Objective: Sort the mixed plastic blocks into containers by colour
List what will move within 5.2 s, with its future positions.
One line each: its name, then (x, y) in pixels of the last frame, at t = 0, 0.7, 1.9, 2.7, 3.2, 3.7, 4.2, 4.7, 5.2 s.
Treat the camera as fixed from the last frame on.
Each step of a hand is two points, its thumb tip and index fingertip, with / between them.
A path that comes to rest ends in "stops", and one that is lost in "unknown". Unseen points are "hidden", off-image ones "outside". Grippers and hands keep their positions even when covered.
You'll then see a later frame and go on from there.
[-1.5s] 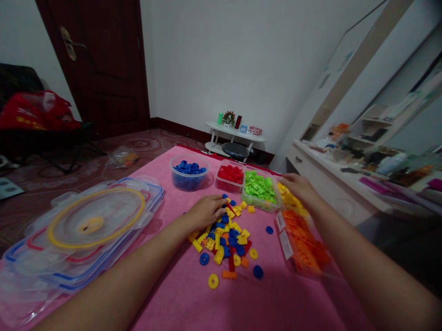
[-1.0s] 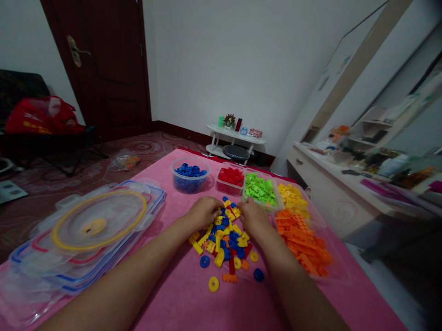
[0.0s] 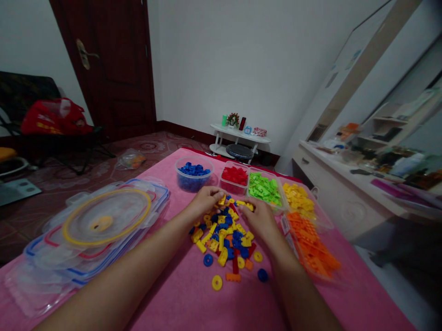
handful of yellow blocks: (229, 201) (227, 211) hidden hidden hidden hidden hidden hidden hidden
small red block: hidden hidden hidden hidden hidden (261, 204) (257, 195) (233, 211) hidden
long red block: hidden hidden hidden hidden hidden hidden (248, 218) (240, 213) hidden
left hand: (226, 194)/(229, 196) (233, 191)/(244, 204) (220, 200)/(225, 197) (222, 209)/(230, 208) (226, 225)/(226, 224) (254, 261)/(257, 256) (244, 220)/(248, 219) (236, 202)/(242, 206) (244, 172)/(245, 167)
right hand: (240, 205)/(237, 203) (240, 195)/(239, 189) (324, 165)/(308, 166) (238, 212)/(230, 208) (246, 217)/(239, 213) (263, 211)/(257, 201) (255, 201)/(254, 190) (257, 194)/(255, 187) (252, 208)/(245, 203)

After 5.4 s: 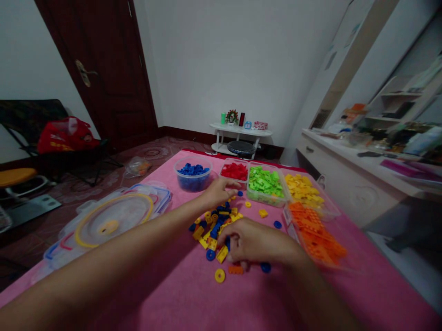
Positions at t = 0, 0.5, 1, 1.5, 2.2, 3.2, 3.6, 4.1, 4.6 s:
pile of mixed plastic blocks: (217, 227) (228, 224) (222, 222) stops
long red block: (236, 255) (236, 255) (239, 242) (235, 224) (236, 237) hidden hidden hidden hidden
left hand: (237, 192)/(243, 189) (227, 232)/(230, 213) (217, 238)/(224, 238) (222, 235)/(223, 239) (220, 241)/(226, 243) unknown
right hand: (231, 257)/(215, 250) (247, 222)/(245, 222) (249, 240)/(247, 241) (248, 227)/(246, 228) (246, 239)/(240, 237) (260, 193)/(259, 197) (252, 207)/(246, 207) (243, 230)/(236, 221) (255, 232)/(246, 230)

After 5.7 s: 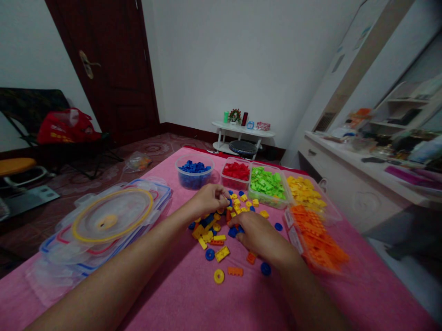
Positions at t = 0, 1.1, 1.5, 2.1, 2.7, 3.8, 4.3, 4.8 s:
handful of blue discs: (234, 230) (227, 212) (197, 165) hidden hidden hidden hidden hidden
handful of orange blocks: hidden hidden hidden hidden hidden (239, 225) (235, 198) (244, 211)
left hand: (228, 204)/(228, 201) (235, 196)/(240, 199) (207, 146)/(209, 152) (227, 205)/(230, 201) (226, 217)/(229, 217) (220, 241)/(218, 240) (227, 200)/(229, 199) (206, 208)/(213, 210)
right hand: (241, 233)/(228, 226) (251, 198)/(246, 191) (257, 195)/(253, 191) (244, 214)/(233, 209) (233, 223)/(231, 220) (245, 230)/(238, 229) (240, 197)/(237, 200) (244, 194)/(238, 200)

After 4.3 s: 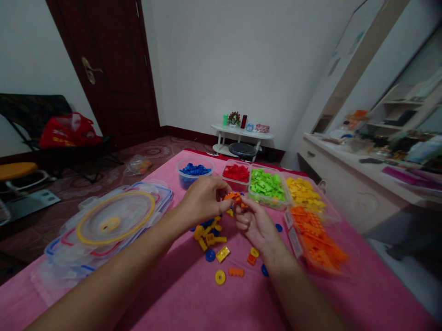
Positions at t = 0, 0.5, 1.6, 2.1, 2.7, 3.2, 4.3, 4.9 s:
handful of orange blocks: (235, 200) (245, 212) hidden (260, 206) (312, 195) hidden hidden hidden
long orange brick: (236, 272) (236, 272) (235, 259) (264, 188) (310, 187) hidden hidden hidden
left hand: (227, 201)/(229, 201) (207, 210)/(214, 211) (201, 212)/(210, 212) (258, 189)/(256, 185) (252, 204)/(259, 203) (258, 275)/(267, 256) (232, 193)/(228, 188) (243, 201)/(244, 198)
right hand: (241, 198)/(238, 202) (244, 196)/(238, 202) (238, 253)/(242, 256) (262, 191)/(255, 194) (310, 178)/(301, 181) (288, 210)/(290, 213) (252, 215)/(248, 212) (286, 208)/(282, 204)

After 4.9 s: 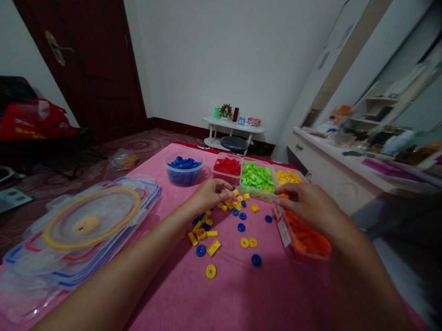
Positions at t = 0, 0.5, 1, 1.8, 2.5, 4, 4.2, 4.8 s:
handful of blue discs: hidden hidden (244, 205) (242, 226) (242, 214) hidden hidden hidden
right hand: (277, 200)/(272, 196) (248, 213)/(244, 209) (244, 208)/(242, 200) (248, 229)/(242, 226) (242, 219)/(239, 213) (249, 199)/(246, 190) (242, 210)/(241, 194) (253, 213)/(250, 213)

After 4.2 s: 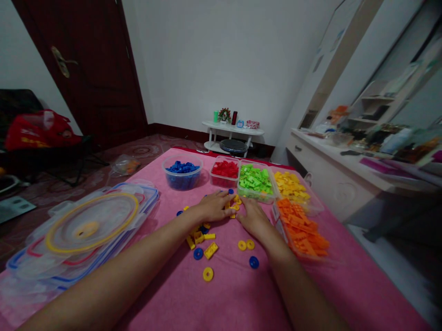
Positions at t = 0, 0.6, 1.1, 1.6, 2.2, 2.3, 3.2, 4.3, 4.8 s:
pile of mixed plastic blocks: (214, 222) (214, 221) (223, 230) stops
handful of blue discs: hidden hidden hidden (212, 197) (209, 200) (208, 200) (214, 215) (217, 203) (206, 184)
left hand: (235, 212)/(236, 201) (203, 228)/(204, 206) (227, 206)/(228, 193) (213, 200)/(216, 193) (214, 202)/(215, 201) (213, 202)/(215, 202) (215, 208)/(219, 208) (219, 191)/(225, 194) (212, 176)/(210, 176)
right hand: (239, 213)/(239, 196) (250, 216)/(247, 215) (239, 214)/(230, 210) (241, 209)/(233, 202) (234, 196)/(227, 191) (232, 195)/(224, 191) (232, 206)/(230, 204) (224, 188)/(223, 189) (229, 181)/(228, 183)

